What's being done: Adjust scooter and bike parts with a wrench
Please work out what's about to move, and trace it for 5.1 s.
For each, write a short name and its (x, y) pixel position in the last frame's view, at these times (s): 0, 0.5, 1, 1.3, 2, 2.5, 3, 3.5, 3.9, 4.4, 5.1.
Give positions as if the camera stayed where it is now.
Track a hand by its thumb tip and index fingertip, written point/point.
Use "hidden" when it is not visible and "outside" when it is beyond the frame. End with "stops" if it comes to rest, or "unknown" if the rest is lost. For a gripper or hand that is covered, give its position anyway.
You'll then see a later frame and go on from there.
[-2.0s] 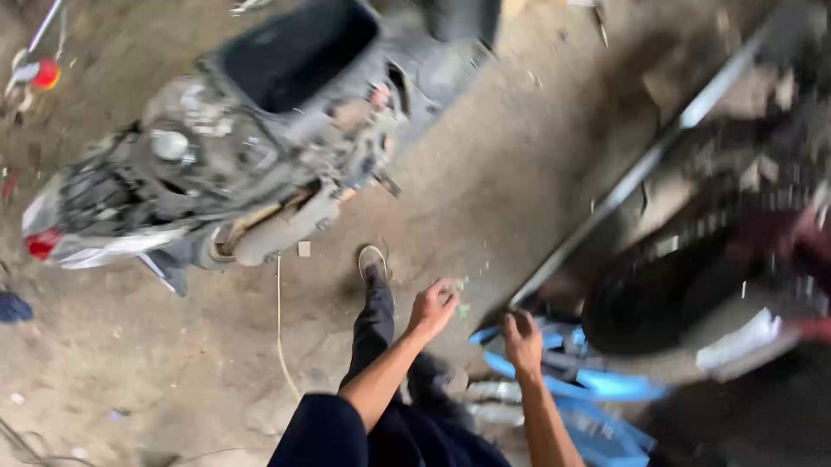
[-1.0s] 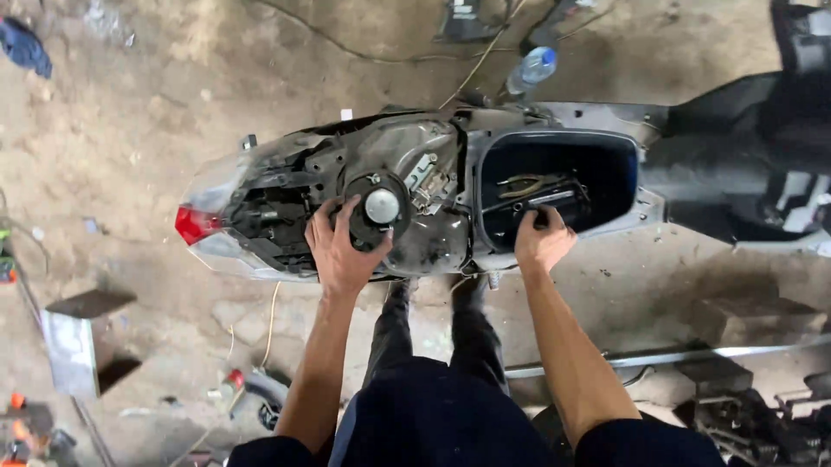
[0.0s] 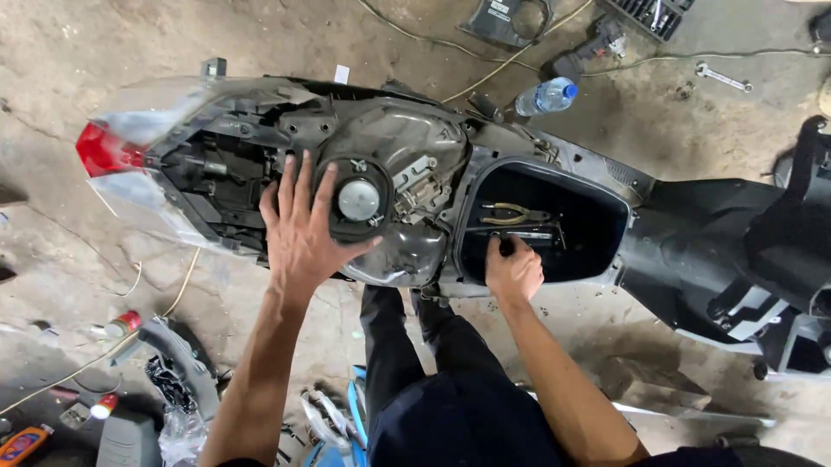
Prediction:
scooter tail fairing with red taillight: (149, 158) (149, 158) (149, 158) (149, 158) (157, 159) (121, 178) (78, 238) (109, 192) (144, 160) (165, 165) (161, 170)
left hand: (382, 239)/(335, 164) (378, 232)/(335, 170) (379, 236)/(337, 186) (334, 264)/(295, 252) (188, 167)/(138, 169) (148, 198)/(53, 206) (118, 245)/(58, 268) (141, 214)/(77, 225) (169, 187)/(105, 179) (187, 189)/(136, 184) (185, 193)/(114, 179)
right hand: (500, 243)/(503, 246) (498, 240)/(503, 242) (497, 243)/(505, 244) (503, 241)/(505, 244) (512, 240)/(514, 245) (515, 240)/(522, 237) (520, 244)/(519, 246) (528, 242)/(529, 242) (525, 244)/(525, 245) (519, 246)/(518, 251) (517, 245)/(512, 252)

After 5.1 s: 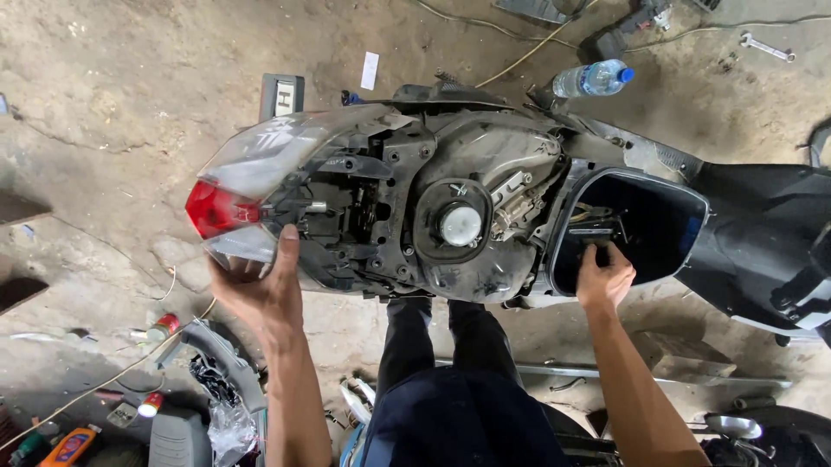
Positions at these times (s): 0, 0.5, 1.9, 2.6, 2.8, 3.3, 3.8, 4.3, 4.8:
left hand: (293, 229)/(221, 220) (291, 229)/(218, 228) (293, 199)/(192, 213) (420, 212)/(399, 169) (422, 205)/(400, 155) (617, 266)/(627, 256) (597, 270)/(603, 262) (612, 268)/(624, 279) (588, 253)/(584, 254)
right hand: (596, 248)/(590, 254) (593, 248)/(589, 254) (586, 245)/(585, 247) (591, 245)/(593, 244) (591, 245)/(594, 244) (568, 246)/(570, 248) (648, 305)/(662, 272) (673, 309)/(687, 282) outside/(829, 335)

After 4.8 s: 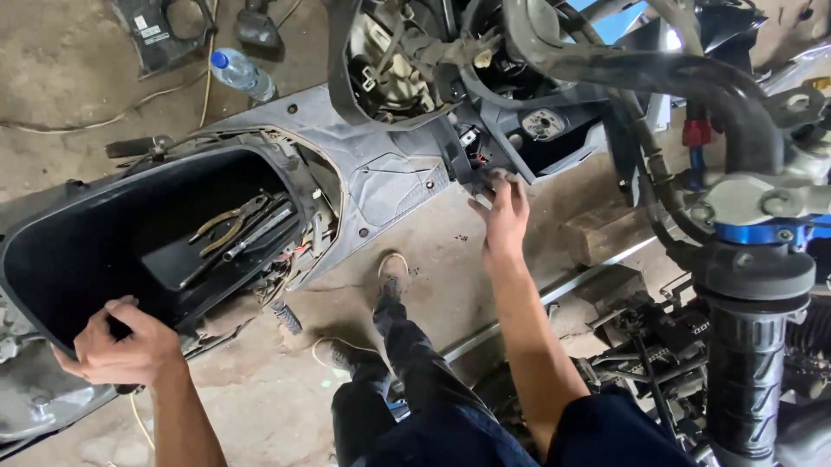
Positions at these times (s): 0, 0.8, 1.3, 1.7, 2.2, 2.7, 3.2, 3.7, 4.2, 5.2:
speedometer assembly with black cover: (390, 71) (390, 71) (390, 71) (390, 71) (378, 64) (383, 139) (380, 146) (382, 138) (390, 125) (342, 119)
left hand: (106, 309)/(123, 307) (123, 320)/(129, 310) (164, 257)/(139, 257) (385, 95)/(295, 29) (354, 153)/(314, 92) (365, 223)/(344, 175) (361, 221)/(344, 175) (362, 216)/(350, 177) (365, 212)/(357, 173) (381, 229)/(332, 212)
right hand: (499, 179)/(490, 175) (457, 164)/(457, 162) (452, 171)/(472, 157) (454, 168)/(458, 161) (471, 170)/(464, 170) (485, 241)/(485, 234) (495, 270)/(497, 244) (501, 253)/(498, 241) (501, 200)/(493, 203) (363, 78)/(328, 59)

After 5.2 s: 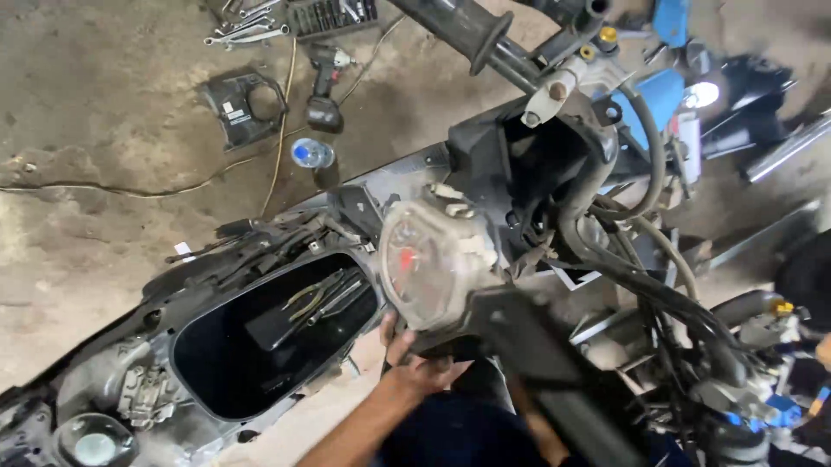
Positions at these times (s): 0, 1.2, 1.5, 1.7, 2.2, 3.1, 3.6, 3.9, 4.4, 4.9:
speedometer assembly with black cover: (439, 266) (434, 334) (426, 321) (425, 316) (439, 274) (461, 259) stops
left hand: (471, 355)/(448, 361) (394, 352)/(412, 327) (428, 359)/(420, 326) (414, 353)/(415, 334) (415, 276)/(417, 274) (782, 423)/(776, 428) (749, 408)/(754, 414) outside/(769, 459) outside outside
right hand: (457, 243)/(421, 206) (491, 260)/(476, 240) (487, 247)/(477, 240) (499, 245)/(479, 222) (621, 385)/(609, 357) (804, 464)/(829, 452) (792, 456)/(811, 439) (782, 441)/(809, 437) outside outside

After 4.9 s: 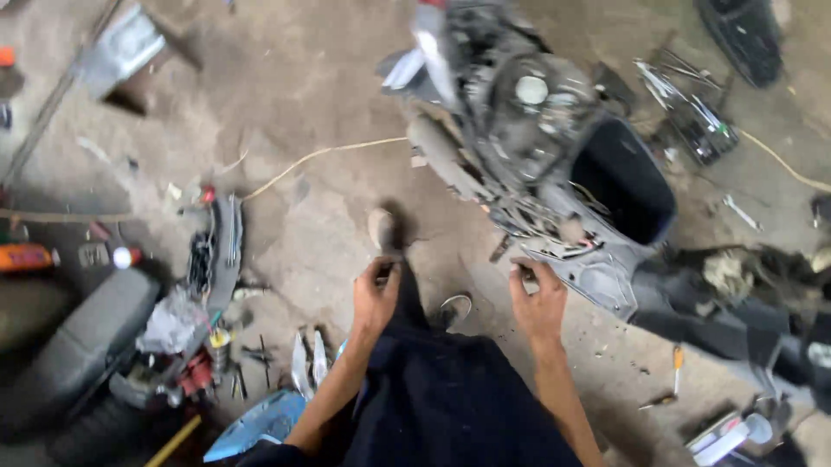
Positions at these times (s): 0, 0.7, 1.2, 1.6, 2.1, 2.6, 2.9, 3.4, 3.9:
hex key set in green holder: (720, 126) (720, 126) (720, 126) (720, 126) (720, 126) (720, 126) (720, 126) (720, 127) (739, 112)
left hand: (397, 268)/(398, 262) (196, 45)/(202, 33) outside outside outside outside (777, 29)/(767, 38) (725, 50)/(712, 57) (739, 52)/(731, 56)
right hand: (516, 266)/(513, 264) (402, 6)/(401, 1) outside outside outside outside (763, 87)/(756, 89) (719, 118)/(716, 128) (740, 103)/(736, 119)

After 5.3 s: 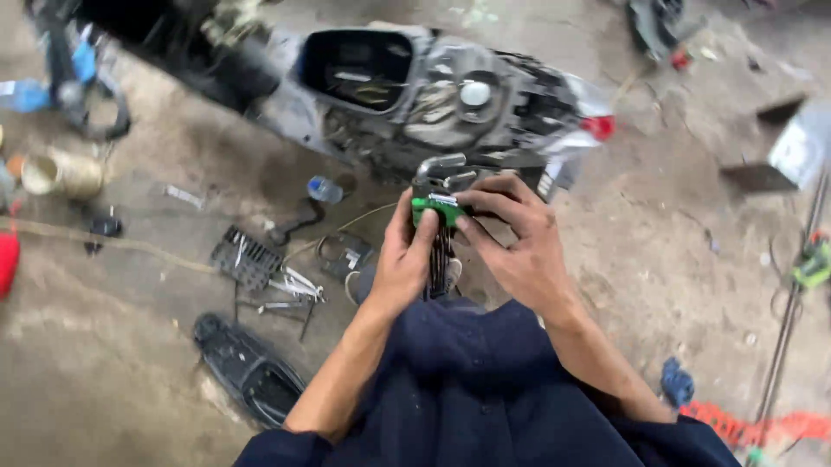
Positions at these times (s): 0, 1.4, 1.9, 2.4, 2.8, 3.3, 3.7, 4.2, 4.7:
hex key set in green holder: (439, 211) (370, 133) (470, 121) (812, 114) outside outside outside outside outside
thin dark hex key: hidden (367, 48) (520, 17) outside outside outside outside outside outside
left hand: (427, 215)/(430, 184) (365, 137)/(374, 121) (452, 127)/(465, 118) (793, 123)/(786, 121) outside outside outside outside outside
right hand: (459, 214)/(458, 195) (379, 24)/(381, 15) outside outside outside outside outside outside outside

